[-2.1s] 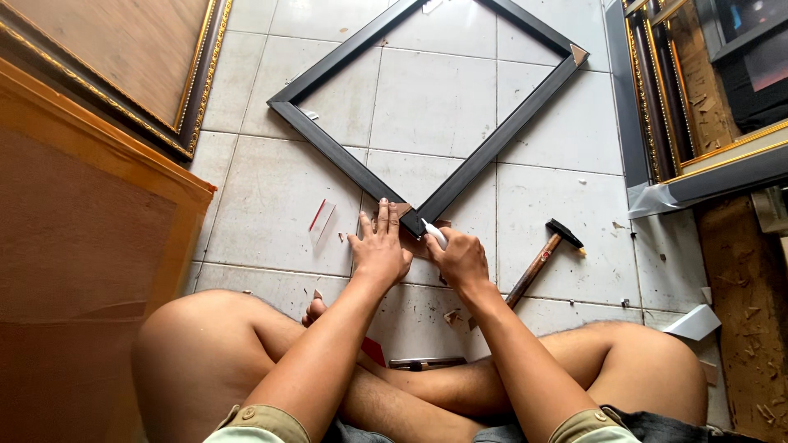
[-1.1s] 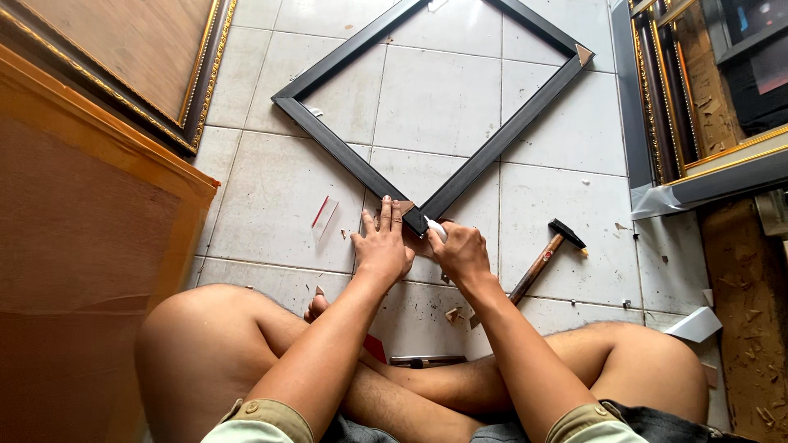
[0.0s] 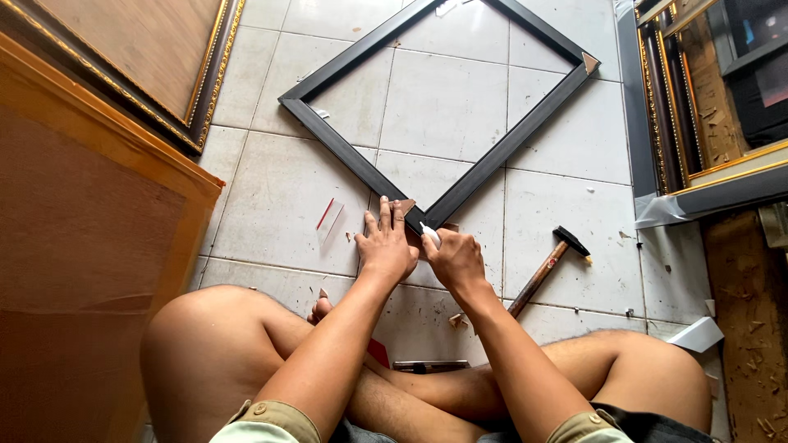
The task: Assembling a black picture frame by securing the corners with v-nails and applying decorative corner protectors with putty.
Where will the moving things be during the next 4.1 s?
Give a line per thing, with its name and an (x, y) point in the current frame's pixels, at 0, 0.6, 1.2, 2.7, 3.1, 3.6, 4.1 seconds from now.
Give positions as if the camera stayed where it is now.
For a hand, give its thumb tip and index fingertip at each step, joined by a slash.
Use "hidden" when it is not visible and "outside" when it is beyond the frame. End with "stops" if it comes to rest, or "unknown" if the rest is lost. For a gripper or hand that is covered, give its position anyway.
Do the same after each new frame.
small white glue bottle: (431, 235) (429, 235) (457, 226) (504, 222) stops
triangular wooden corner piece: (405, 207) (390, 221) (397, 198) (425, 225) stops
left hand: (407, 251)/(396, 206) (379, 210)/(379, 204) (383, 200)/(380, 197) (394, 205)/(387, 197) (393, 207)/(386, 199) (404, 216)/(398, 204) (406, 242)/(420, 230)
right hand: (424, 240)/(432, 250) (422, 240)/(429, 250) (450, 226)/(458, 234) (427, 235)/(449, 208) stops

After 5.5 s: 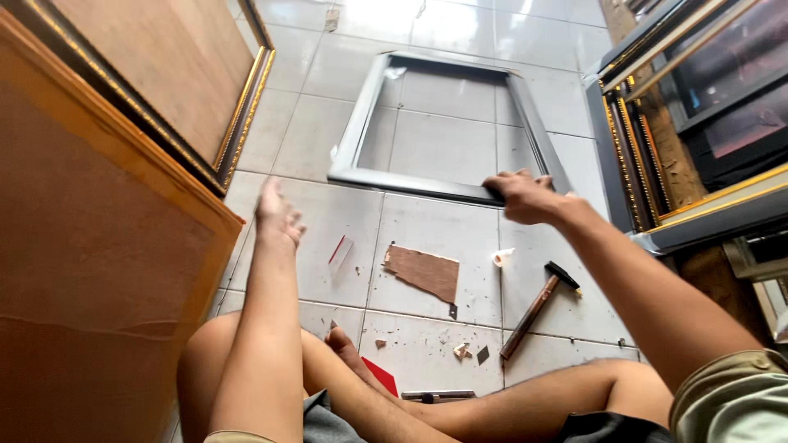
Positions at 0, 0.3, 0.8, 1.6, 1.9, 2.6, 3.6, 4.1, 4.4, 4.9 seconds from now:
black picture frame: (446, 127) (433, 138) (416, 140) (412, 150) stops
triangular wooden corner piece: hidden (575, 160) (554, 170) (552, 178) stops
left hand: (276, 174)/(278, 191) (382, 194)/(388, 199) (416, 216)/(411, 222) (434, 262)/(430, 260) (497, 298)/(481, 318) (539, 392)/(512, 387) (543, 395)/(543, 386) (410, 265)/(405, 265) (445, 324)/(453, 276) (429, 332)/(439, 290)
right hand: (519, 211)/(487, 192) (541, 196)/(523, 167) (456, 234)/(441, 252) (618, 287)/(609, 300) outside/(744, 436) outside outside/(568, 396) (676, 303)/(677, 313) (693, 365)/(688, 356) (724, 395)/(723, 393)

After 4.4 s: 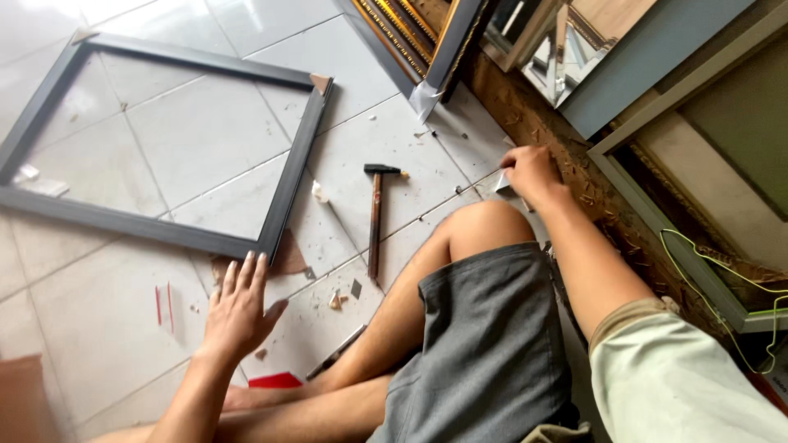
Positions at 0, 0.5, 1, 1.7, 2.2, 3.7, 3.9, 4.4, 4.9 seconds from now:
hammer with wooden handle: (376, 217) (376, 217) (376, 217) (376, 217) (376, 217) (381, 204) (334, 195) (265, 259) (258, 263)
left hand: (283, 304)/(262, 257) (285, 315)/(270, 272) (273, 310)/(256, 270) (249, 261)/(267, 268) (260, 276)/(261, 265) (257, 297)/(261, 267) (253, 303)/(258, 271) stops
right hand: (508, 173)/(501, 168) (522, 188)/(522, 186) (461, 188)/(455, 190) (253, 276)/(242, 272) (249, 248)/(237, 245) (365, 207)/(377, 194) (319, 198)/(323, 175) (268, 272)/(247, 242) (255, 270)/(233, 243)

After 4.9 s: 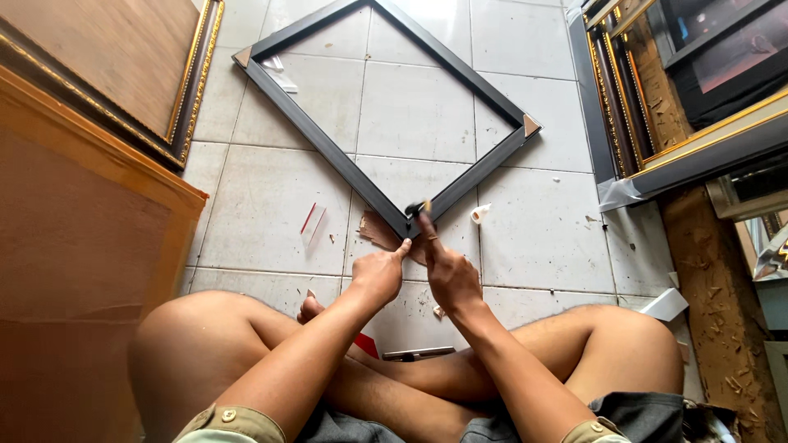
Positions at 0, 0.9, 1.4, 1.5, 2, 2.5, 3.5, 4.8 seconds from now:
hammer with wooden handle: (431, 241) (425, 247) (527, 241) (533, 252) (525, 255) stops
left hand: (390, 268)/(407, 243) (388, 269)/(405, 245) (404, 243)/(410, 240) (405, 227)/(418, 231) (386, 202)/(418, 220) (387, 248)/(395, 218) (405, 229)/(405, 218) (422, 224)/(425, 219)
right hand: (428, 245)/(424, 213) (425, 250)/(417, 223) (530, 223)/(538, 210) (534, 237)/(534, 231) (411, 231)/(409, 221) (414, 222)/(413, 218) (411, 219)/(411, 215) (427, 222)/(418, 210)

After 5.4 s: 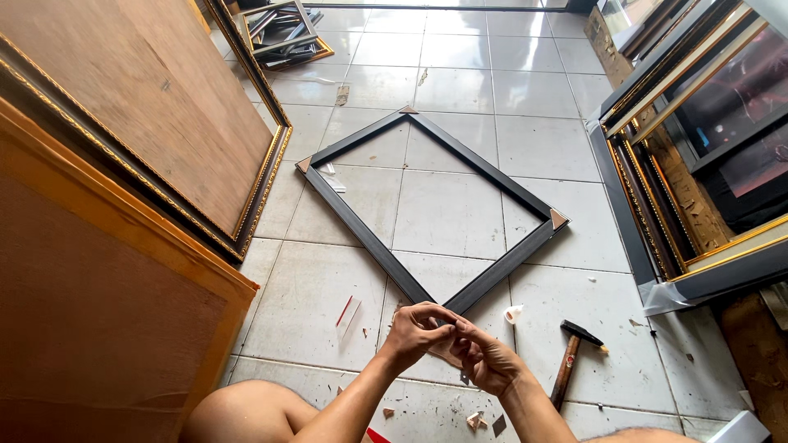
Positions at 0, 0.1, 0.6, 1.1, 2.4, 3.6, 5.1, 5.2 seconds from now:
black picture frame: (431, 207) (431, 207) (431, 207) (431, 207) (431, 207) (431, 207) (432, 197) (425, 190)
triangular wooden corner piece: (558, 219) (558, 219) (558, 219) (558, 219) (558, 219) (558, 219) (560, 209) (553, 191)
hammer with wooden handle: (568, 363) (568, 363) (568, 363) (568, 363) (478, 341) (461, 341) (589, 334) (589, 334)
left hand: (455, 328)/(457, 322) (455, 327)/(459, 324) (434, 334)/(427, 334) (418, 375)/(425, 359) (413, 385)/(423, 363) (417, 366)/(424, 363) (395, 329)/(398, 318) (401, 325)/(400, 310)
right hand: (459, 326)/(443, 311) (460, 326)/(445, 313) (463, 318)/(463, 310) (445, 320)/(442, 300) (472, 345)/(474, 308) (455, 345)/(447, 315) (408, 283)/(411, 255) (425, 276)/(421, 251)

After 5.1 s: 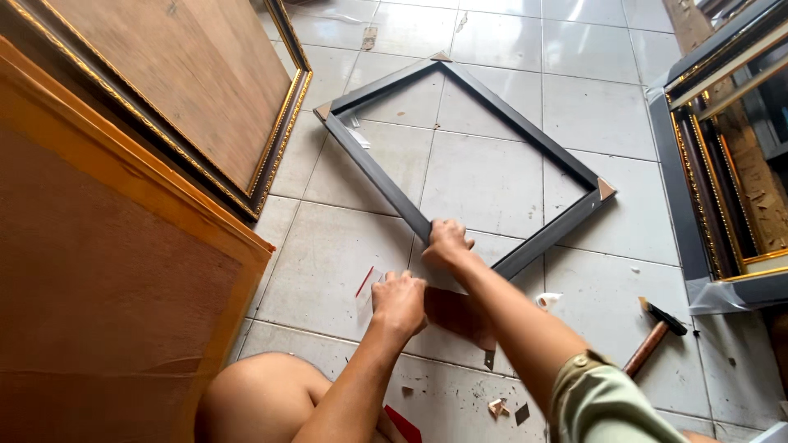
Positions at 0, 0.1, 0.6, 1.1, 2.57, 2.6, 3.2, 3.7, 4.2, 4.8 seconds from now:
black picture frame: (465, 166) (458, 157) (453, 169) (455, 169) (499, 178) stops
triangular wooden corner piece: (606, 190) (600, 168) (512, 76) (495, 71) hidden hidden hidden hidden hidden hidden
left hand: (417, 311)/(420, 298) (424, 307)/(422, 290) (409, 268)/(406, 263) (359, 213)/(356, 214) (486, 299)/(486, 295) (485, 298)/(485, 295) (453, 314)/(456, 303) stops
right hand: (430, 258)/(434, 227) (448, 252)/(445, 223) (558, 213)/(555, 200) (434, 282)/(421, 265) (491, 303)/(489, 296) stops

